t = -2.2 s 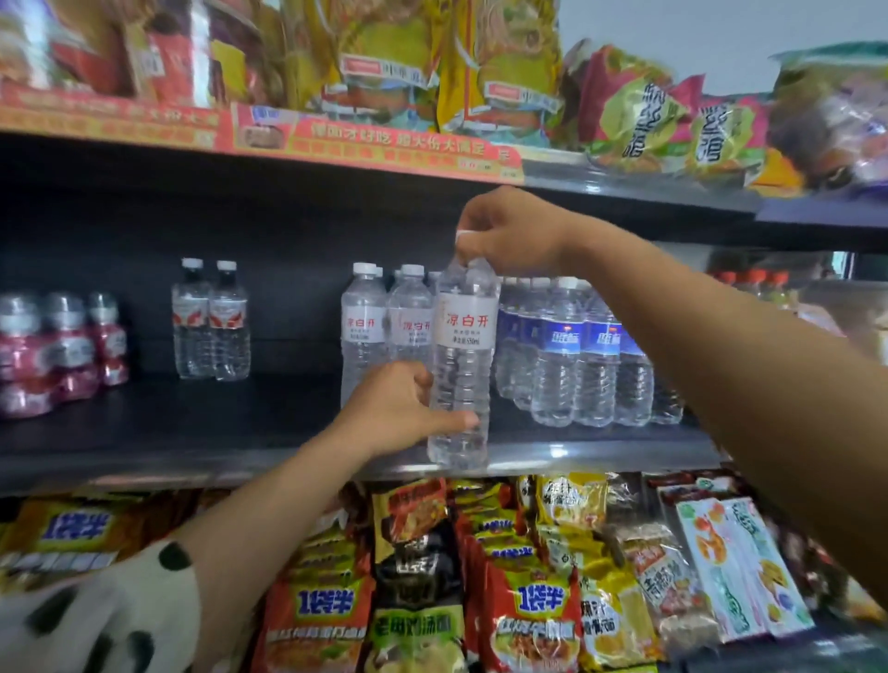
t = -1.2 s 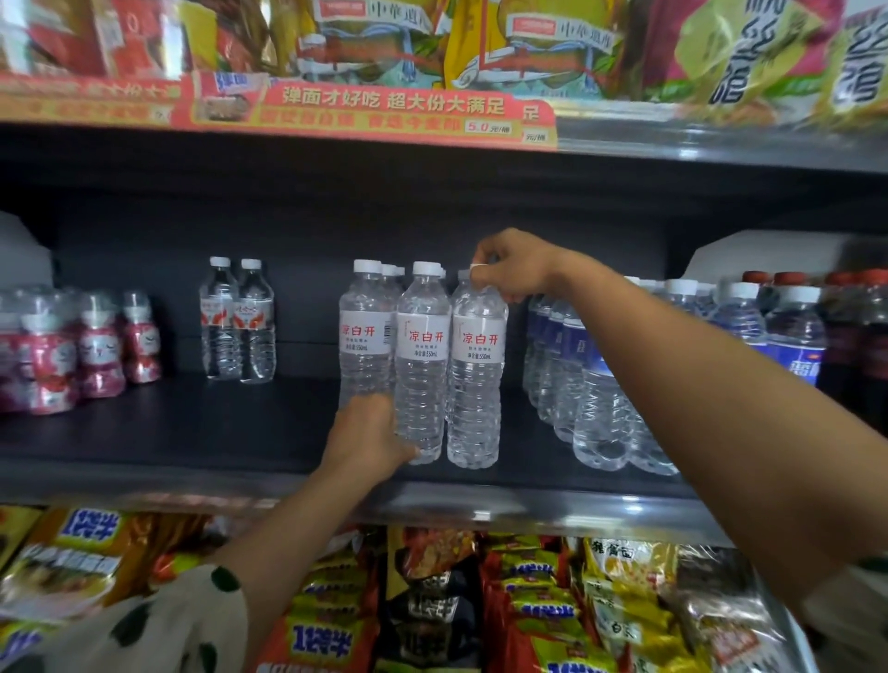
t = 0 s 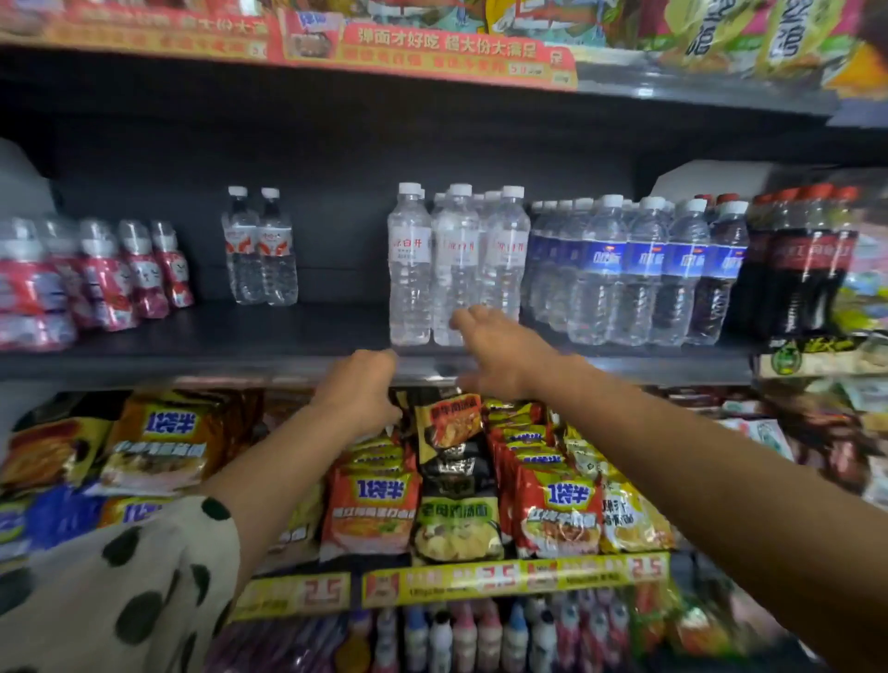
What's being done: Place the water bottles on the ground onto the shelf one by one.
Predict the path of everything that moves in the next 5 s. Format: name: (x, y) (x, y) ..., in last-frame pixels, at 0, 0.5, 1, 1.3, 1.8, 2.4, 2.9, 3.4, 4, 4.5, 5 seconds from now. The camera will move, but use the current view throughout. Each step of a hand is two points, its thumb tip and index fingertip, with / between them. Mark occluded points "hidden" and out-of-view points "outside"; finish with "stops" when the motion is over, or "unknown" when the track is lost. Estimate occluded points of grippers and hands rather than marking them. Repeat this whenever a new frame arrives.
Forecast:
water bottle with red and white label: hidden hidden outside outside outside outside (331, 614) (388, 466) (292, 333) (271, 258) (288, 264)
left hand: (398, 407)/(390, 380) outside outside outside outside outside outside/(342, 609) (393, 546)/(384, 461) (292, 420)/(307, 372) (261, 311)/(271, 288) (280, 302)/(287, 289)
right hand: (457, 377)/(457, 322) outside outside outside outside outside (339, 504)/(352, 482) (353, 367)/(365, 354) (245, 202)/(283, 213) (238, 161)/(267, 167) (264, 219)/(284, 218)

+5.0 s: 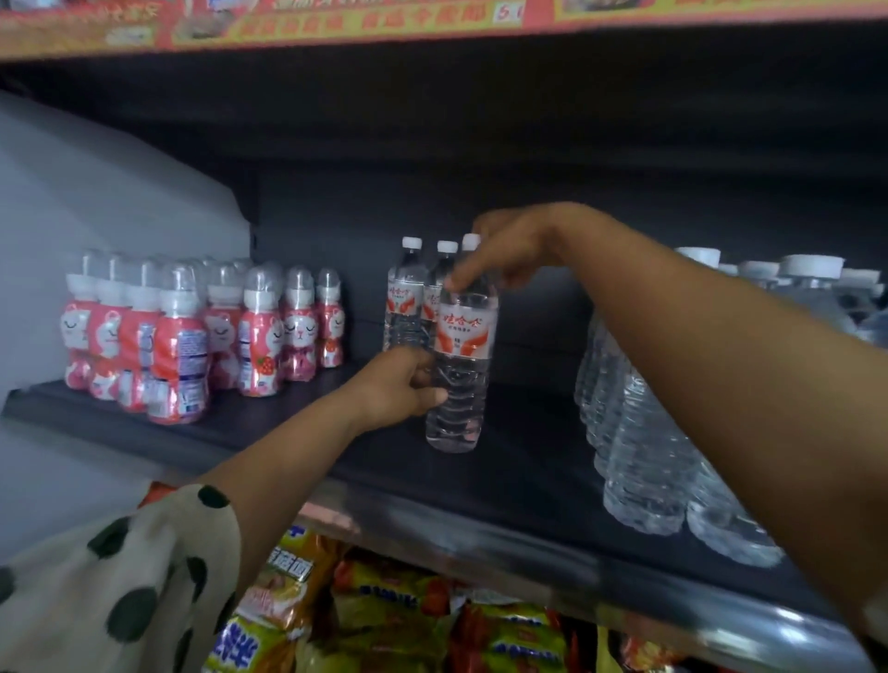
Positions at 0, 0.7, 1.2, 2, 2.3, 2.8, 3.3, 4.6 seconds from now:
water bottle with red and white label: (462, 347) (475, 331) (478, 324) (479, 322) stops
left hand: (441, 396)/(452, 377) (460, 386)/(463, 366) (463, 365)/(458, 360) (459, 358)/(454, 353) (419, 402)/(417, 382) outside outside unknown
right hand: (444, 283)/(468, 281) (465, 305)/(477, 284) (463, 299)/(473, 275) (465, 297)/(488, 271) (471, 402)/(480, 357) outside unknown

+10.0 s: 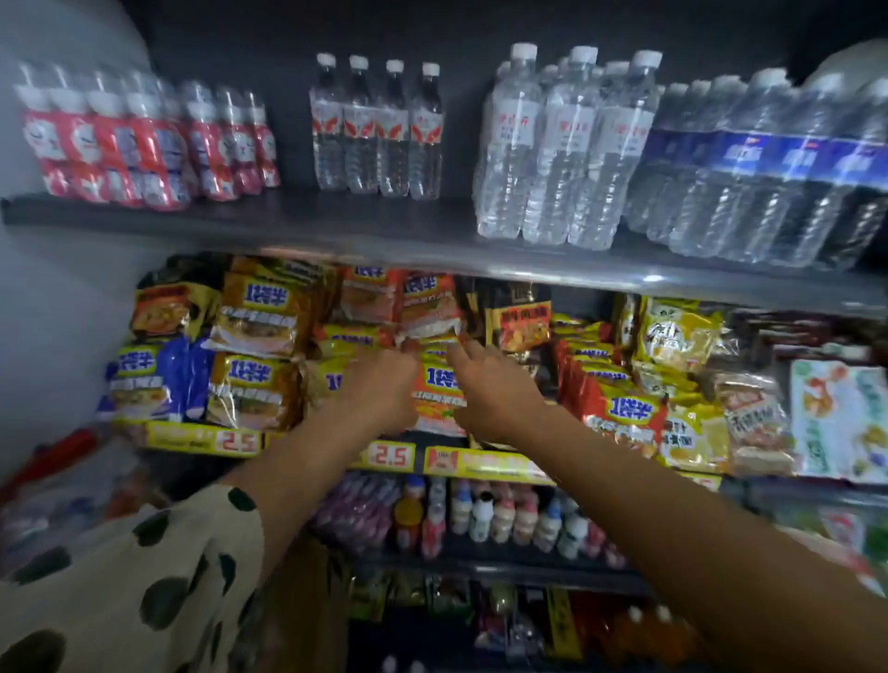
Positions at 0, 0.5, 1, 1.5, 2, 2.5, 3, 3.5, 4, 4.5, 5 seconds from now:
water bottle with red and white label: hidden outside outside outside outside (383, 632) (377, 262) (332, 75) (302, 126) (306, 129) (314, 129)
left hand: (412, 404)/(412, 374) outside/(435, 648) outside outside outside outside/(437, 582) (394, 370)/(398, 324) (350, 186)/(344, 149) (318, 186)/(320, 163) (316, 190)/(314, 174) (320, 180)/(315, 163)
right hand: (460, 407)/(453, 351) outside/(461, 648) outside outside outside (403, 488)/(413, 466) (386, 263)/(392, 198) (332, 70)/(352, 34) (305, 113)/(315, 98) (311, 120)/(322, 109) (311, 122)/(326, 108)

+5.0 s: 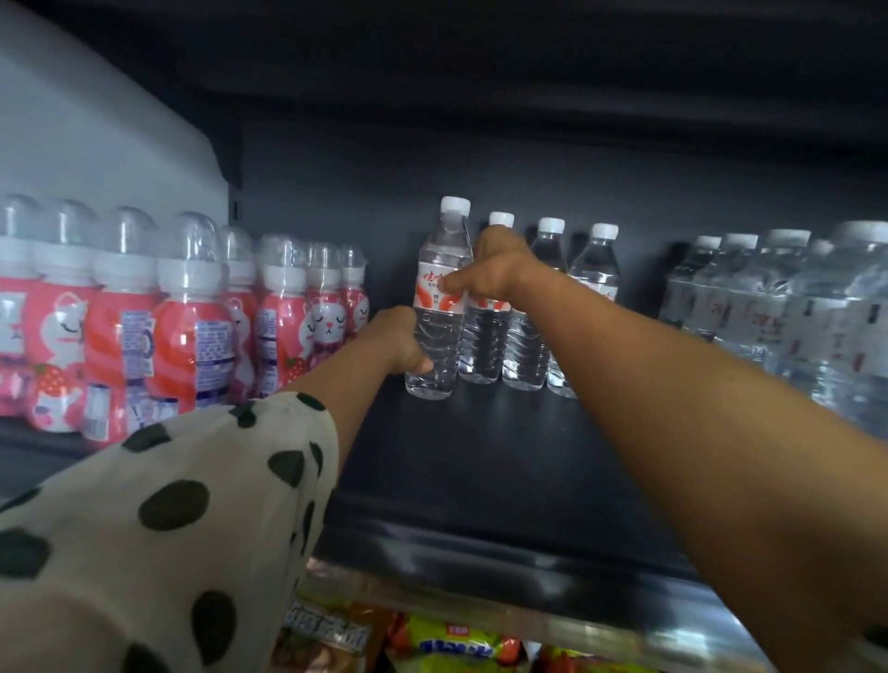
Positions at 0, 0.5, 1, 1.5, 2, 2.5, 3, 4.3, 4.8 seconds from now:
left hand: (433, 368)/(423, 340) (431, 363)/(414, 355) (414, 350)/(413, 352) (418, 350)/(412, 340) (442, 448)/(444, 387) unknown
right hand: (437, 290)/(457, 270) (440, 285)/(463, 267) (442, 312)/(457, 285) (441, 323)/(452, 292) (585, 453)/(557, 357) unknown

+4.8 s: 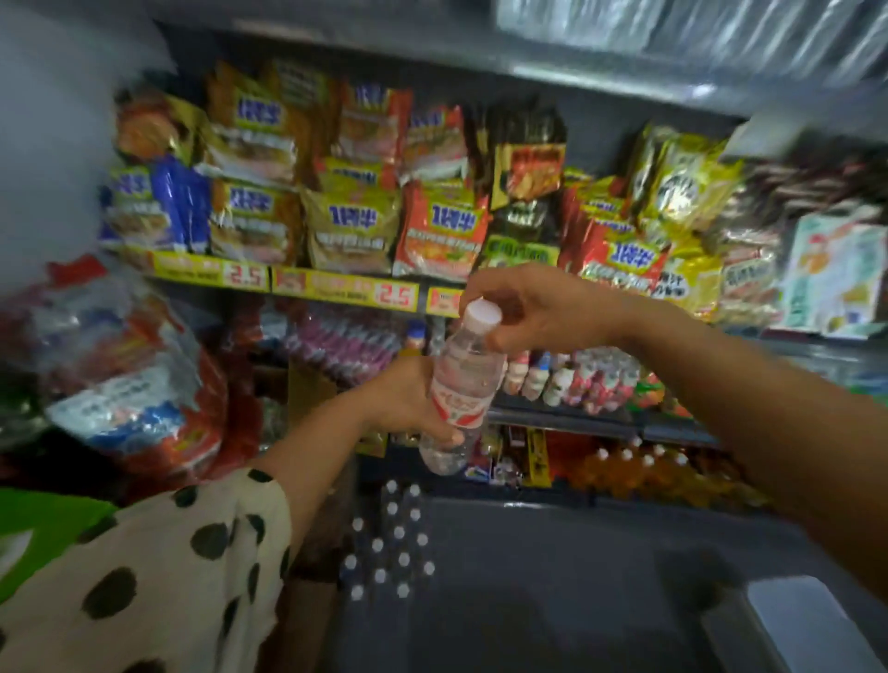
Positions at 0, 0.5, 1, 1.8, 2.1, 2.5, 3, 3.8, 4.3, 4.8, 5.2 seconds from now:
water bottle with red and white label: (462, 389) (501, 102) outside outside outside outside outside outside hidden hidden hidden
left hand: (455, 442)/(473, 391) (471, 226)/(475, 184) outside outside outside outside outside (358, 46)/(357, 19) (400, 413)/(406, 403) (386, 580)/(392, 567) (376, 594)/(382, 578)
right hand: (478, 338)/(469, 318) (476, 142)/(461, 98) outside outside outside outside outside (423, 56)/outside (453, 429)/(441, 392) (416, 585)/(408, 559) (402, 581)/(397, 575)

